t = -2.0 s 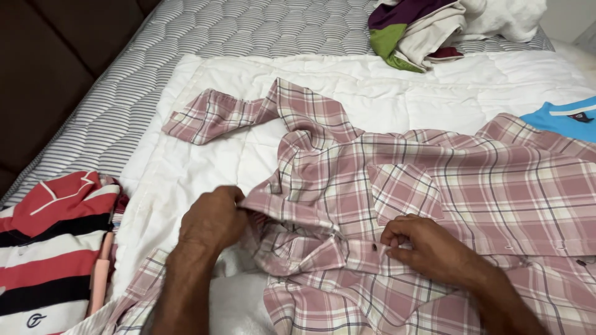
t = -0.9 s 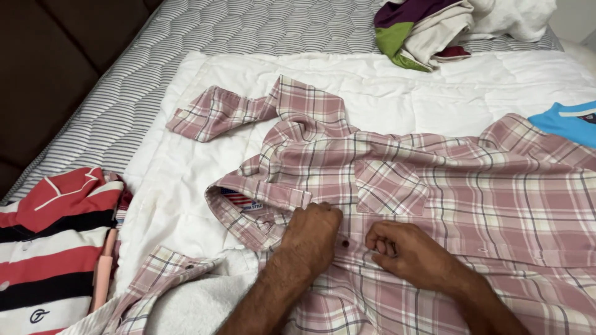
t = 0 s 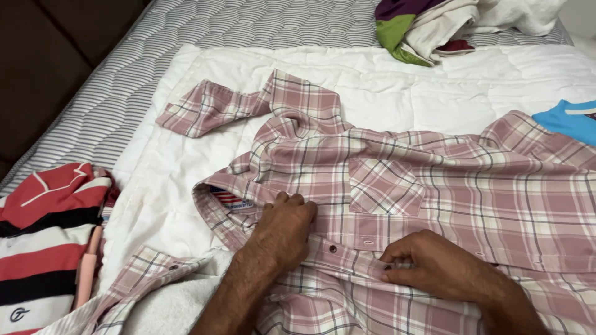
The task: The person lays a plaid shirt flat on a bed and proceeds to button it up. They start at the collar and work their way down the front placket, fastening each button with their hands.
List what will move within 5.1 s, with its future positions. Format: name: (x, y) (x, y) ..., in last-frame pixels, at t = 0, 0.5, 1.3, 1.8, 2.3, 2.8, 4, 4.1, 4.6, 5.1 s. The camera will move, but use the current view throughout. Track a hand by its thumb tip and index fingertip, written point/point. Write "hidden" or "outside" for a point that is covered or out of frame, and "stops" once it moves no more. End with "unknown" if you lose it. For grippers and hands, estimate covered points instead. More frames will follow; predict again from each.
left hand: (297, 242)/(309, 224) (296, 232)/(304, 225) (316, 234)/(324, 214) (310, 214)/(313, 204) (332, 223)/(337, 213) (332, 222)/(334, 217) (344, 237)/(344, 233) (344, 238)/(343, 233) (342, 230)/(343, 230) (337, 231)/(342, 231)
right hand: (377, 275)/(379, 274) (377, 246)/(377, 241) (401, 261)/(418, 263) (427, 219)/(431, 214) (347, 245)/(346, 231) (348, 234)/(348, 226) (353, 238)/(352, 227) (354, 237)/(353, 230) (353, 238)/(354, 234) (352, 237)/(355, 236)

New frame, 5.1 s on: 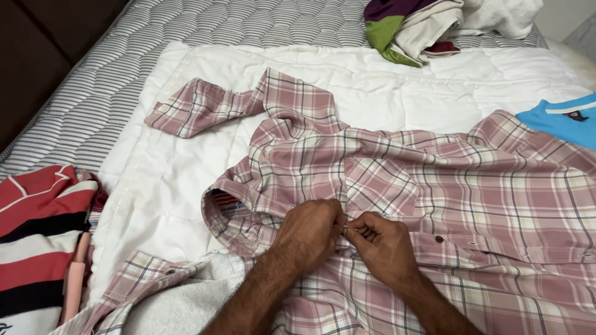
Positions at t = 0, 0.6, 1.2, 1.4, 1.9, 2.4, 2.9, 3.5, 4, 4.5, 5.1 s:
left hand: (332, 226)/(336, 226) (334, 232)/(332, 220) (310, 251)/(305, 232) (343, 238)/(345, 226) (355, 232)/(352, 230) (358, 233)/(358, 225) (365, 228)/(359, 233) (356, 222)/(361, 212) (365, 227)/(368, 220) (356, 232)/(357, 224) (358, 228)/(356, 222)
right hand: (346, 232)/(349, 231) (348, 229)/(349, 223) (385, 252)/(381, 228) (380, 250)/(386, 237) (373, 244)/(377, 236) (374, 240)/(375, 233) (372, 247)/(376, 236) (373, 241)/(376, 234) (380, 241)/(378, 228) (373, 245)/(375, 232) (375, 240)/(375, 230)

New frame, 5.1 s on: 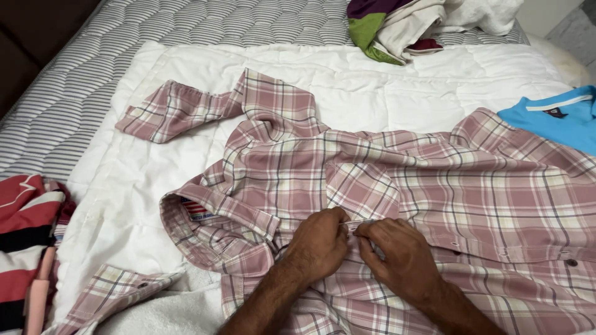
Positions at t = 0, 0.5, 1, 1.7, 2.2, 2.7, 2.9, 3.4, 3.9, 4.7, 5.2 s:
left hand: (344, 231)/(342, 225) (356, 233)/(346, 225) (359, 241)/(347, 226) (355, 234)/(351, 230) (353, 237)/(350, 230) (351, 233)/(350, 233) (351, 232)/(351, 231) (350, 233)/(348, 235) (353, 231)/(350, 230) (351, 233)/(351, 229) (337, 238)/(351, 224)
right hand: (362, 243)/(361, 233) (365, 238)/(365, 230) (362, 241)/(367, 237) (361, 238)/(361, 232) (362, 239)/(362, 228) (362, 237)/(362, 235) (361, 237)/(362, 235) (364, 239)/(364, 236) (366, 234)/(367, 229) (365, 238)/(367, 235) (387, 245)/(389, 230)

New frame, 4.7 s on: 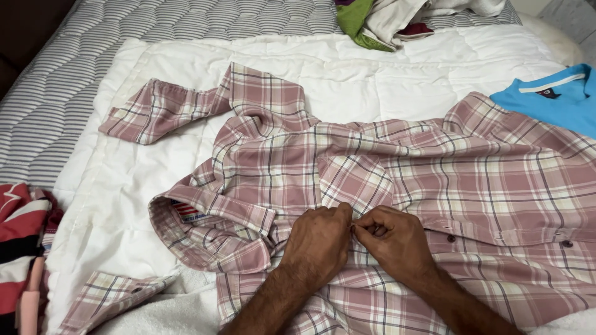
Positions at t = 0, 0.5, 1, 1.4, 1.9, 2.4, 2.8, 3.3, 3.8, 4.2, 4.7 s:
pink plaid shirt: (362, 200) (362, 203) (327, 214) (323, 206) (323, 204) (324, 205) (323, 204) (325, 203) stops
left hand: (342, 228)/(342, 224) (328, 234)/(342, 218) (249, 229)/(248, 224) (341, 262)/(342, 233) (339, 224)/(339, 232) (336, 243)/(335, 227) (337, 218)/(333, 223) (344, 219)/(343, 229) (343, 217)/(344, 224) (354, 231)/(348, 230) (345, 226)/(341, 221)
right hand: (356, 231)/(358, 228) (379, 238)/(380, 223) (384, 248)/(387, 237) (383, 238)/(383, 226) (356, 249)/(356, 240) (349, 249)/(348, 239) (358, 237)/(360, 228) (360, 232)/(361, 224) (360, 233)/(359, 225) (360, 233)/(363, 228) (358, 228)/(356, 220)

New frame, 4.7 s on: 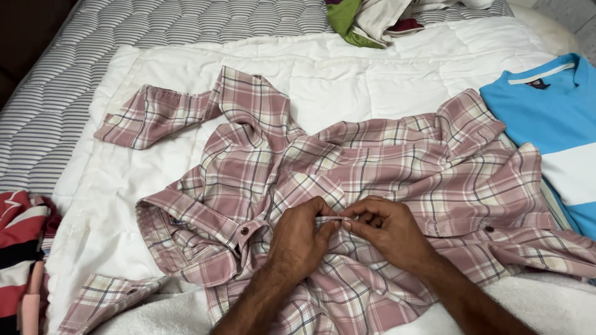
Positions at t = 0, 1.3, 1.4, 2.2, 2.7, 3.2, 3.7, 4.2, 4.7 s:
pink plaid shirt: (317, 202) (316, 202) (316, 200) (314, 198) (313, 202) (317, 202) (319, 199) (322, 193) (337, 207)
left hand: (333, 224)/(329, 220) (340, 224)/(333, 225) (342, 221)/(335, 223) (339, 221)/(335, 224) (338, 228)/(334, 221) (347, 227)/(329, 229) (311, 234)/(295, 208) (249, 224)/(238, 195) (245, 174)/(237, 159)
right hand: (347, 227)/(345, 219) (353, 224)/(361, 223) (354, 222)/(362, 221) (351, 219)/(352, 213) (349, 241)/(349, 226) (370, 236)/(363, 217) (389, 217)/(384, 208) (379, 216)/(380, 199) (386, 260)/(410, 246)

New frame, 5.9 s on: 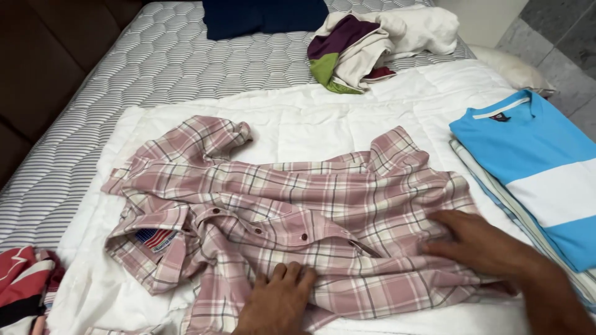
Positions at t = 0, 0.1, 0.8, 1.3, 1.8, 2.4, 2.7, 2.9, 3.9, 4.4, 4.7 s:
pink plaid shirt: (291, 221) (289, 222) (302, 231) (295, 242) (291, 232) stops
left hand: (313, 325)/(309, 272) (306, 323)/(308, 276) outside/(243, 329) (358, 270)/(357, 255) (336, 234)/(330, 226) (340, 247)/(336, 229) (337, 251)/(338, 221) (342, 252)/(338, 223) (341, 246)/(340, 238) (348, 253)/(347, 247) (339, 256)/(344, 247)
right hand: (418, 241)/(423, 218) (433, 254)/(443, 223) unknown

